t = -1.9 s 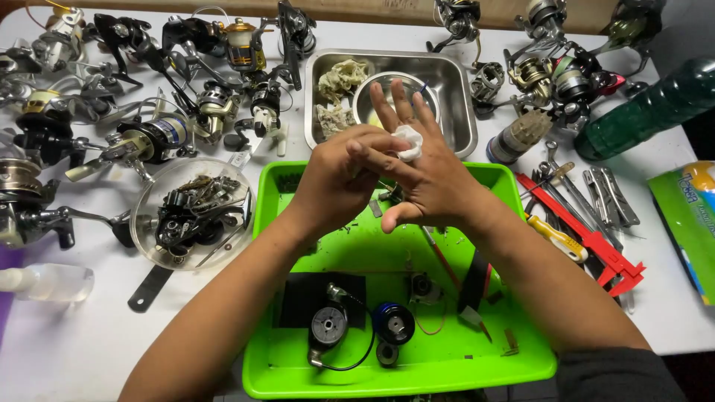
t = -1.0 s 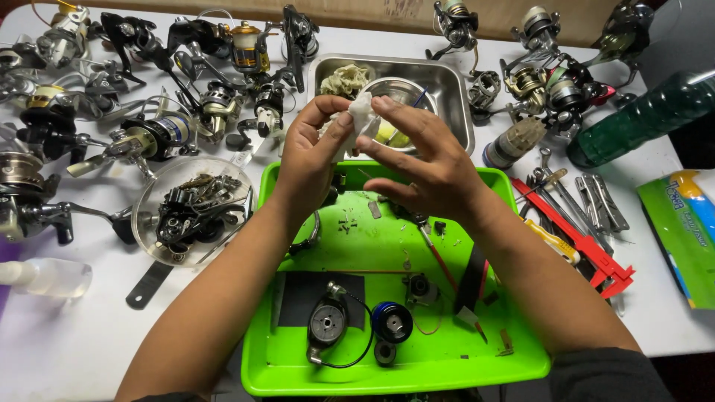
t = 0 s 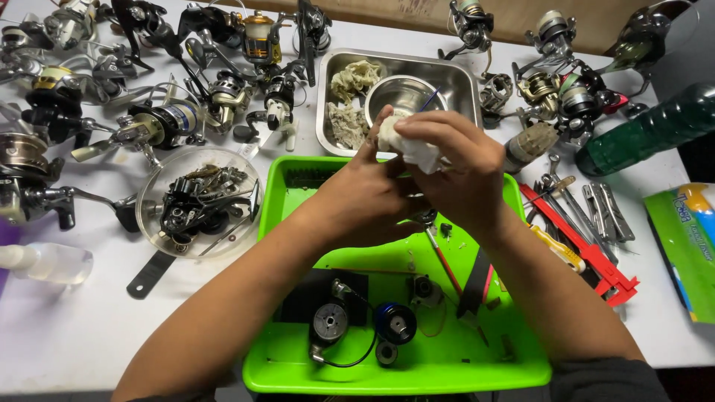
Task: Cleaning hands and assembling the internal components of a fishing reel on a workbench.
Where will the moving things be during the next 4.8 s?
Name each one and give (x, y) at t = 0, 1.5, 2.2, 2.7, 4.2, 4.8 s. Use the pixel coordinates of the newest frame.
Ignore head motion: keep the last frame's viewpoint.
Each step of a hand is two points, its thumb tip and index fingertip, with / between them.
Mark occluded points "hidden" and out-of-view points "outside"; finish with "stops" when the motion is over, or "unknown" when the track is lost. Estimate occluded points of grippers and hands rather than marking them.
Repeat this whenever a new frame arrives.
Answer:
crumpled white tissue: (408, 141) (412, 217) (416, 232) (500, 175) (377, 222) (401, 239)
left hand: (417, 214)/(438, 202) (415, 231)/(418, 229) (405, 247)/(408, 248) (411, 259)/(449, 233) (393, 235)/(418, 221) (366, 249)/(350, 267)
right hand: (400, 143)/(401, 128) (429, 200)/(383, 207) (421, 226)/(383, 217) (456, 181)/(459, 161) (390, 204)/(368, 203) (403, 222)/(372, 219)

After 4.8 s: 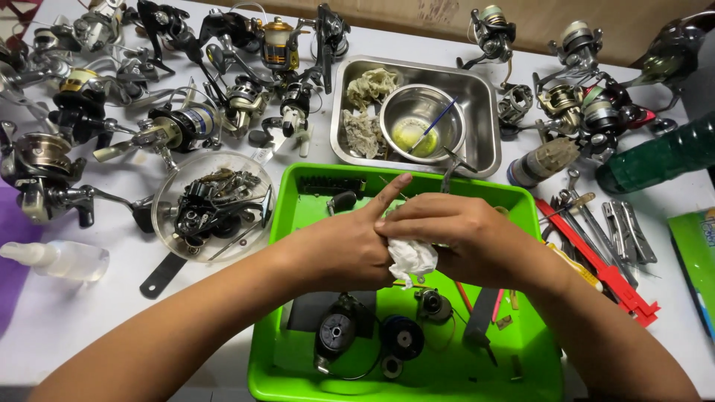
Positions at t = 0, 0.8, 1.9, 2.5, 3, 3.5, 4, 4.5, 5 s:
crumpled white tissue: (411, 255) (397, 208) (379, 203) (406, 163) (420, 179) (379, 176) (442, 143) (473, 142) (446, 139)
left hand: (375, 260)/(358, 277) (406, 300)/(467, 308) (410, 283)/(467, 208) (417, 295)/(469, 222) (411, 279)/(450, 176) (429, 270)/(420, 119) (303, 104)/(384, 90) (393, 202)/(423, 186) (393, 206)/(412, 187)
right hand: (413, 237)/(382, 233) (424, 218)/(412, 203) (416, 208)/(394, 201) (431, 173)/(421, 158) (444, 185)/(422, 180) (400, 185)/(390, 177) (457, 158)/(453, 144) (483, 138)/(484, 131) (456, 143)/(462, 121)

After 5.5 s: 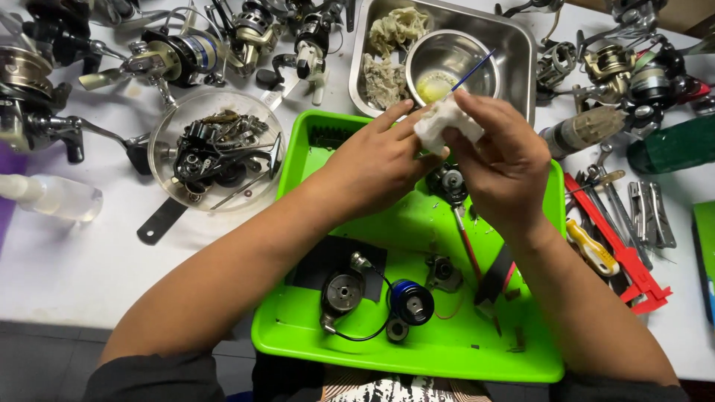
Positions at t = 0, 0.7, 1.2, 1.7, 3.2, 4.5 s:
crumpled white tissue: (445, 123) (451, 124) (387, 155) (391, 160) (439, 202) (438, 195)
left hand: (412, 168)/(446, 153) (432, 167)/(443, 147) (426, 178)/(433, 174) (439, 190)/(418, 189) (406, 107)/(424, 97) (397, 107)/(420, 99)
right hand: (448, 131)/(459, 98) (451, 135)/(445, 126) (414, 175)/(383, 169) (411, 162)/(388, 157) (449, 208)/(439, 192) (430, 209)/(433, 206)

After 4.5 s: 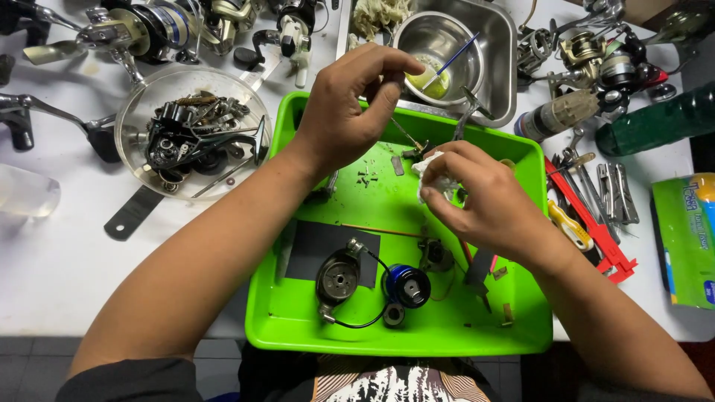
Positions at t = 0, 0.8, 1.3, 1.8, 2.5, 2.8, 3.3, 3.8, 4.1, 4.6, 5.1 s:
crumpled white tissue: (433, 176) (389, 188) (396, 190) (387, 199) (395, 204) (392, 188) (396, 205) (479, 156) (519, 167) (493, 202) (429, 214)
left hand: (395, 84)/(420, 74) (394, 78)/(414, 75) (393, 78)/(414, 75) (398, 78)/(419, 75) (399, 88)/(419, 83) (400, 85)/(421, 82) (406, 88)/(423, 88) (404, 95)/(424, 94) (403, 98)/(423, 96) (428, 161)/(449, 163) (418, 158)/(434, 156)
right hand: (425, 191)/(429, 188) (396, 206)/(387, 194) (411, 201)/(408, 196) (403, 212)/(403, 209) (400, 217)/(399, 215) (405, 196)/(390, 192) (406, 221)/(394, 215) (471, 170)/(463, 142) (532, 179)/(529, 157) (496, 217)/(498, 193) (444, 233)/(427, 216)

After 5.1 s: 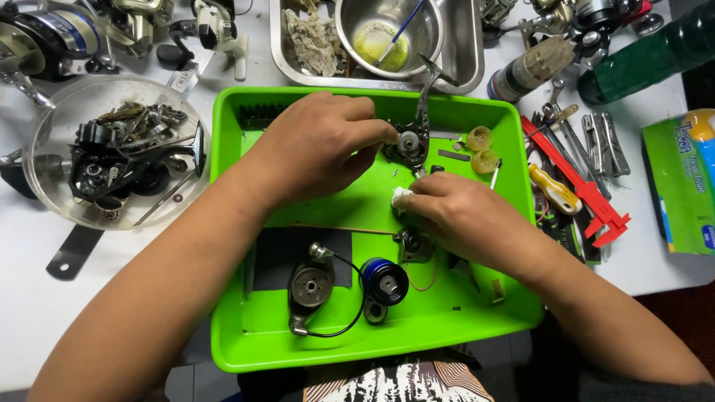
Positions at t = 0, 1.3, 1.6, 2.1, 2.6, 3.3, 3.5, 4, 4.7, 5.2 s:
crumpled white tissue: (401, 199) (395, 184) (387, 201) (385, 195) (399, 200) (374, 178) (403, 208) (387, 219) (391, 200) (432, 161)
left hand: (375, 142)/(392, 138) (370, 129)/(381, 128) (369, 127)/(378, 126) (359, 116)/(368, 105) (360, 113)/(370, 102) (358, 112)/(370, 101) (358, 107)/(368, 96) (354, 97)/(366, 89) (351, 102)/(365, 92) (376, 130)/(396, 122)
right hand: (420, 217)/(398, 201) (416, 198)/(397, 190) (418, 216)/(389, 207) (423, 215)/(391, 202) (420, 212)/(405, 210) (406, 195)/(390, 184) (414, 224)/(407, 218) (405, 237)/(405, 234) (402, 212)/(395, 211) (444, 159)/(430, 143)

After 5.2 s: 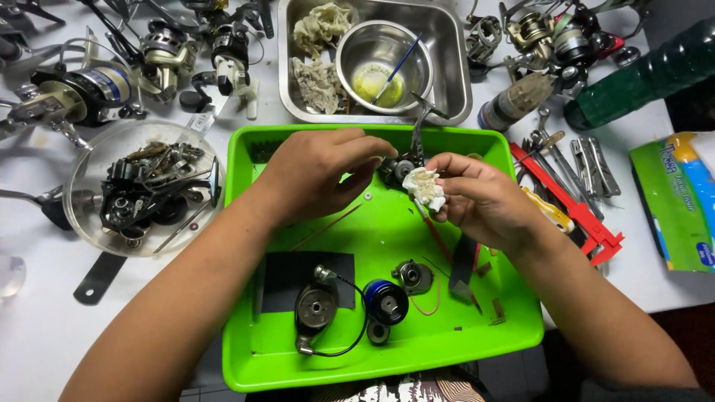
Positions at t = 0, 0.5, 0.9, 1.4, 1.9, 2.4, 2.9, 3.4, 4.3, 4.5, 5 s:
crumpled white tissue: (425, 188) (445, 162) outside (316, 22) (331, 33) stops
left hand: (373, 162)/(389, 154) (374, 172)/(379, 171) (369, 176)/(377, 172) (365, 181)/(368, 172) (398, 167)/(406, 147) outside outside (359, 169)/(373, 146) (344, 131)/(361, 115) (343, 131)/(359, 118) (345, 136)/(366, 121)
right hand: (436, 185)/(424, 171) (453, 189)/(446, 143) (431, 11)/outside (330, 9)/(300, 4) (460, 114)/(459, 88) (496, 179)/(503, 152) (462, 172)/(464, 150) (471, 171)/(457, 150) (434, 131)/(438, 148) (425, 111)/(442, 100) (408, 122)/(417, 115)

